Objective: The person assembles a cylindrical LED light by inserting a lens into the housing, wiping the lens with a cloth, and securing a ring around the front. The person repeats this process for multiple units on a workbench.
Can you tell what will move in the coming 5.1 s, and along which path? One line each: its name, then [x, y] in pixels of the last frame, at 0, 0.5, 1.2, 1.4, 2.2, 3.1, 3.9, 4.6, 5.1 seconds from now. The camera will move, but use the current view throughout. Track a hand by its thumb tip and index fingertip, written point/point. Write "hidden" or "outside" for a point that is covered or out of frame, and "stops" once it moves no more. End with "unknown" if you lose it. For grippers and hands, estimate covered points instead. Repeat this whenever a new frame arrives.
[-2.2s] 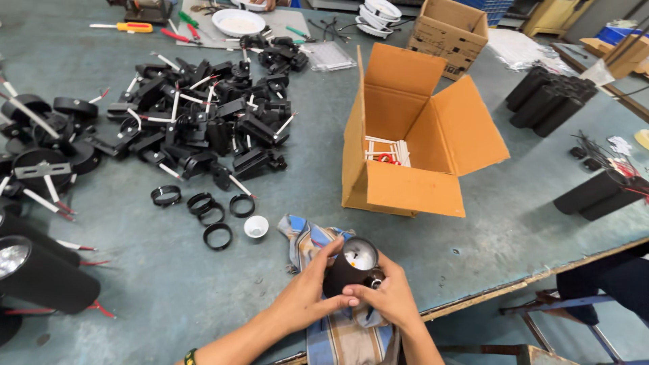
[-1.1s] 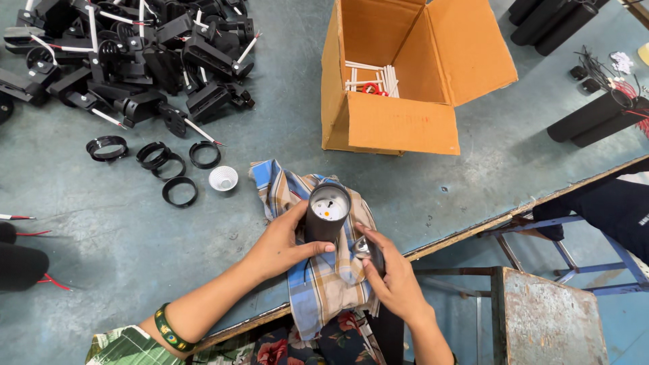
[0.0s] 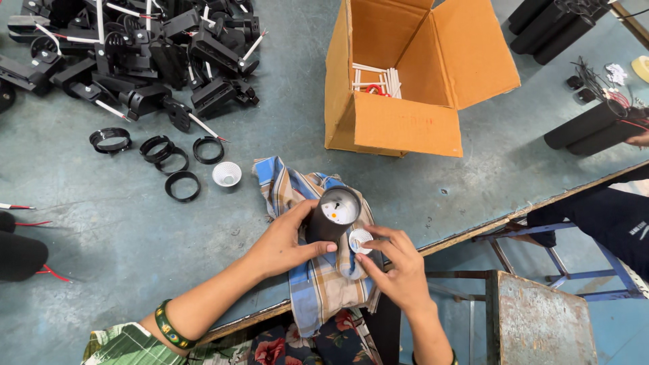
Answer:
black cylindrical light housing: [334, 216] [333, 217] [331, 210] [329, 218] [333, 236] [340, 241] [340, 237] [341, 230] [338, 227]
silver faceted reflector lens: [360, 240] [373, 208] [342, 201] [339, 215] [335, 236] [341, 241] [340, 239] [343, 232] [339, 226]
left hand: [334, 249]/[327, 204] [332, 251]/[327, 205] [327, 244]/[323, 200] [323, 252]/[328, 202] [321, 230]/[335, 204] [335, 238]/[342, 212] [318, 259]/[322, 242] [324, 259]/[342, 228] [330, 261]/[327, 219]
right hand: [358, 257]/[366, 245] [375, 229]/[385, 204] [345, 227]/[355, 195] [331, 242]/[350, 190] [325, 264]/[352, 221] [328, 266]/[349, 244] [332, 263]/[355, 235] [336, 258]/[354, 236] [335, 256]/[352, 231]

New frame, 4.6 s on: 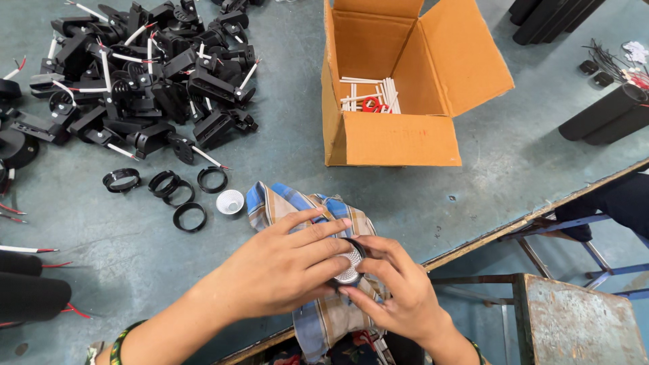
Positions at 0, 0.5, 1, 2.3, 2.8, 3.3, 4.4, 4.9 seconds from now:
black cylindrical light housing: [346, 263] [342, 260] [339, 266] [351, 268] [351, 267] [352, 263] [347, 246] [341, 247]
silver faceted reflector lens: [348, 265] [343, 258] [342, 265] [352, 266] [353, 267] [353, 262] [353, 238] [350, 240]
left hand: [329, 295]/[345, 263] [335, 298]/[329, 255] [340, 302]/[334, 254] [348, 256]/[350, 242] [353, 255]/[348, 246] [354, 250]/[351, 240] [232, 184]/[234, 198] [208, 223]/[199, 194]
right hand: [344, 290]/[360, 267] [344, 288]/[358, 261] [345, 293]/[355, 272] [339, 294]/[360, 275] [341, 291]/[359, 279] [335, 288]/[363, 260] [329, 275]/[343, 235] [321, 276]/[331, 240]

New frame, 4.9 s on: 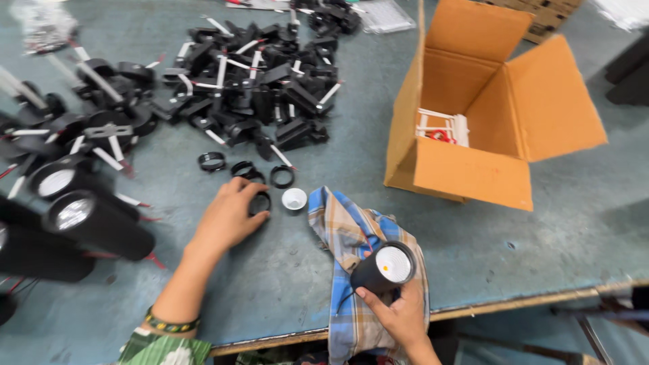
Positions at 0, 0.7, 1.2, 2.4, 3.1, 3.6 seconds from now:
black cylindrical light housing: [383, 269] [375, 275] [380, 280] [384, 279] stops
silver faceted reflector lens: [393, 264] [380, 270] [384, 272] stops
black retaining ring: [258, 203] [365, 258] [414, 277] [410, 276] [413, 280] [412, 283]
left hand: [265, 216]/[264, 188] [349, 274]/[375, 236] [397, 296]/[425, 260] [402, 304]/[421, 265] [410, 310]/[414, 265] [401, 304]/[423, 267]
right hand: [358, 291]/[374, 259] [361, 300]/[381, 262] [367, 302]/[386, 262] [367, 300]/[387, 261] [367, 304]/[391, 262] [367, 304]/[388, 270]

